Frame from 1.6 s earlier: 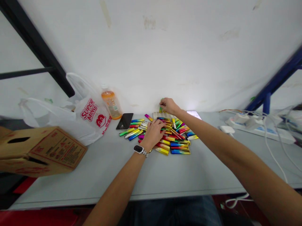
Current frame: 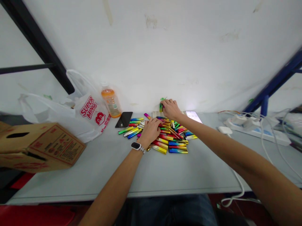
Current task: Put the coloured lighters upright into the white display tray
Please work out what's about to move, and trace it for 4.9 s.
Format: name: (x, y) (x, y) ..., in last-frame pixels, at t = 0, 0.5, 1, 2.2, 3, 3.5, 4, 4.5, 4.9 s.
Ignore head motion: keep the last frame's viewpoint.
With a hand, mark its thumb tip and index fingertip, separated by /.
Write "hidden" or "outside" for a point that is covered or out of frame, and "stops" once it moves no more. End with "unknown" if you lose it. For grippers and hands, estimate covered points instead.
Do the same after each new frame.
red and gold lighter: hidden (167, 121) (171, 122) (178, 125) (176, 122) (169, 112) (157, 106) stops
left hand: (158, 127)/(163, 125) (167, 125)/(168, 119) (173, 125)/(173, 120) (170, 128)/(169, 127) (168, 128)/(167, 127) (165, 130)/(166, 128) (164, 130)/(164, 129) stops
right hand: (165, 108)/(161, 103) (170, 117)/(169, 119) (172, 118)/(169, 127) (175, 119)/(177, 128) (173, 119)/(170, 119) (169, 110)/(170, 108) (158, 105)/(156, 105) (158, 105)/(156, 107) (158, 105)/(157, 104)

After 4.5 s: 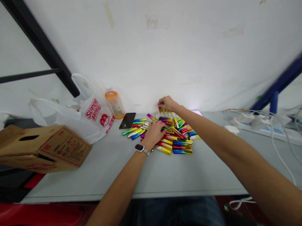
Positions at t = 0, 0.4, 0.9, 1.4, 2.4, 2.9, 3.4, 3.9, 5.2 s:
gold metallic lighter: hidden hidden hidden (179, 125) (182, 125) (182, 124) (182, 125) (181, 123) (156, 109)
right hand: (161, 106)/(159, 107) (161, 105)/(160, 105) (168, 111)/(162, 107) (183, 126)/(178, 126) (181, 117)/(183, 128) (180, 119)/(183, 128) (181, 119)/(183, 129) (179, 119)/(182, 126) (156, 107)/(154, 106)

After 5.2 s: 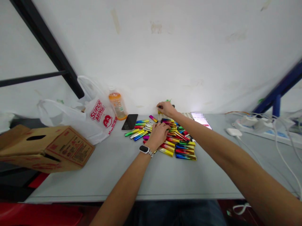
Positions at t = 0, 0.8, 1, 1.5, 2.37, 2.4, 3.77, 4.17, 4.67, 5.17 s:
red and gold lighter: hidden hidden hidden (181, 129) (182, 128) (181, 127) (188, 129) (190, 129) (187, 125) (171, 109)
left hand: (168, 131)/(170, 130) (169, 131)/(170, 129) (169, 131)/(170, 128) (171, 131)/(172, 129) (182, 128)/(180, 121) (181, 127)/(180, 121) (176, 125)/(176, 127) (176, 126)/(176, 128) (173, 133)/(173, 131) (170, 130)/(172, 128)
right hand: (159, 109)/(156, 108) (161, 109)/(160, 105) (169, 117)/(168, 116) (180, 132)/(182, 130) (181, 131)/(182, 131) (181, 130)/(182, 131) (190, 118)/(186, 131) (191, 119)/(189, 131) (182, 122)/(182, 122) (172, 108)/(169, 108)

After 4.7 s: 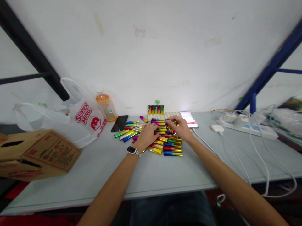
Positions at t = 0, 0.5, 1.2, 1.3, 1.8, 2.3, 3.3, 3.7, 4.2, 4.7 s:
red and gold lighter: (172, 124) (159, 110) stops
magenta and gold lighter: hidden hidden hidden hidden hidden (159, 125) (167, 124) (173, 128) (173, 128) (163, 120)
left hand: (160, 132)/(160, 130) (157, 130)/(159, 128) (156, 130)/(157, 129) (157, 130)/(157, 129) (155, 132)/(158, 127) (158, 131)/(158, 126) (167, 124)/(168, 121) (163, 125)/(163, 122) (164, 128)/(163, 129) (164, 129)/(163, 130)
right hand: (166, 121)/(167, 122) (159, 109)/(157, 108) (158, 109)/(157, 107) (158, 110)/(156, 106) (161, 125)/(160, 122) (160, 125)/(163, 123) (168, 116)/(165, 130) (172, 119)/(172, 131) (176, 116)/(170, 131) unknown

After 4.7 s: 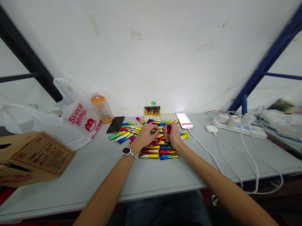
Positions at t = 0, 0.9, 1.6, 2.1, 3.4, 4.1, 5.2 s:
magenta and gold lighter: (159, 122) (148, 111) stops
pink and gold lighter: hidden hidden hidden (151, 129) (163, 126) (164, 127) (154, 113)
left hand: (159, 130)/(158, 132) (154, 137)/(156, 134) (154, 134)/(156, 132) (153, 129)/(156, 127) (157, 126)/(155, 129) (157, 127)/(155, 131) (154, 133)/(156, 131)

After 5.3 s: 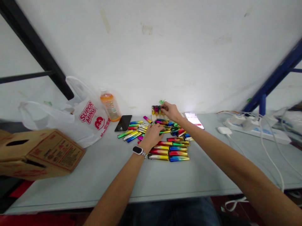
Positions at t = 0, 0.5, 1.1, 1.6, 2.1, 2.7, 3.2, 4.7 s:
green and gold lighter: hidden hidden (159, 126) (170, 123) (175, 127) (178, 129) (174, 125) (169, 111)
left hand: (162, 134)/(165, 131) (161, 135)/(165, 132) (164, 125)/(165, 123) (173, 126)/(169, 121) (174, 130)/(175, 125) (164, 130)/(169, 128) (166, 131)/(168, 128) (168, 122)/(162, 121)
right hand: (162, 110)/(160, 108) (159, 108)/(158, 109) (161, 109)/(161, 105) (173, 117)/(171, 134) (173, 123)/(174, 133) (175, 122)/(177, 133) (174, 117)/(170, 121) (172, 111)/(169, 108)

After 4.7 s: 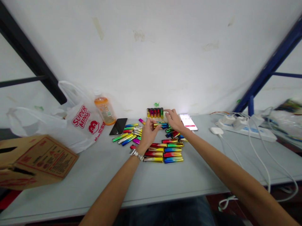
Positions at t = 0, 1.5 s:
blue and gold lighter: (156, 124) (171, 128)
left hand: (161, 124)/(155, 124) (160, 129)/(159, 132)
right hand: (165, 113)/(163, 111) (166, 124)/(169, 132)

